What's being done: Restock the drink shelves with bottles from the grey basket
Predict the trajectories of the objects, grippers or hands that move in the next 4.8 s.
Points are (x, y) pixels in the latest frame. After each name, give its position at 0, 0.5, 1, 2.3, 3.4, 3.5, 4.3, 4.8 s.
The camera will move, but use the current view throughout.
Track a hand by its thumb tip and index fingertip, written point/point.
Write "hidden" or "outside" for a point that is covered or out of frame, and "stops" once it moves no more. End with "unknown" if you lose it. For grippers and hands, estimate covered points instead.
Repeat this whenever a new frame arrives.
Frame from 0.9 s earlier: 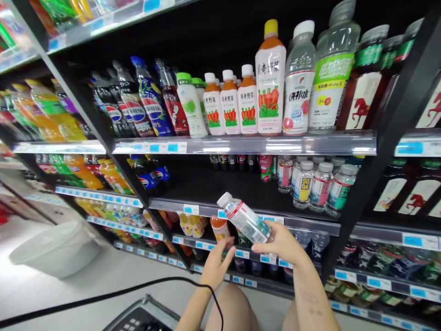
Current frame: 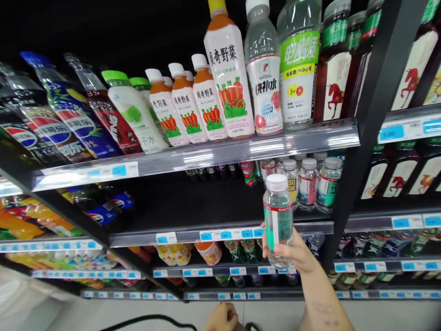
clear SODA water bottle with green label: (278, 223) (283, 241) (279, 252) (283, 247) (256, 213) (251, 212) (253, 193) (274, 190)
left hand: (233, 319)/(233, 323) (233, 308)/(230, 314) stops
right hand: (273, 249)/(265, 240) (300, 268)/(265, 263) (301, 275)/(260, 282) (305, 272)/(265, 277) (251, 234)/(260, 216) (253, 228)/(265, 210) (256, 207)/(270, 197) (264, 210)/(283, 201)

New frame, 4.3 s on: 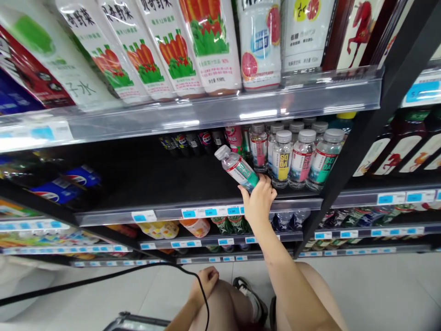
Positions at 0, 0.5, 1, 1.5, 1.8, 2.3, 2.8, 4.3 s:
clear SODA water bottle with green label: (239, 170) (263, 167) (262, 168) (263, 158) stops
right hand: (242, 186)/(258, 175) (251, 188)/(272, 180) (254, 200)/(258, 193) (248, 192)/(250, 180) (248, 195)/(244, 179) (251, 189)/(250, 175) (268, 182)/(300, 172) (269, 179)/(298, 175)

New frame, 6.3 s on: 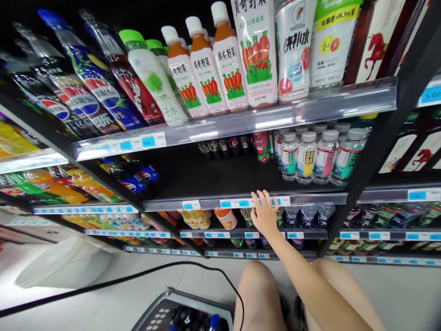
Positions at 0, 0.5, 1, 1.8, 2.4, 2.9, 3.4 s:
clear SODA water bottle with green label: hidden hidden hidden (211, 254) (276, 176) (278, 178) (271, 180)
right hand: (255, 207)/(251, 194) (255, 207)/(251, 194) (253, 211)/(252, 194) (245, 250)/(237, 234) (275, 200)/(279, 200) (294, 190)/(273, 198) (284, 197)/(272, 208)

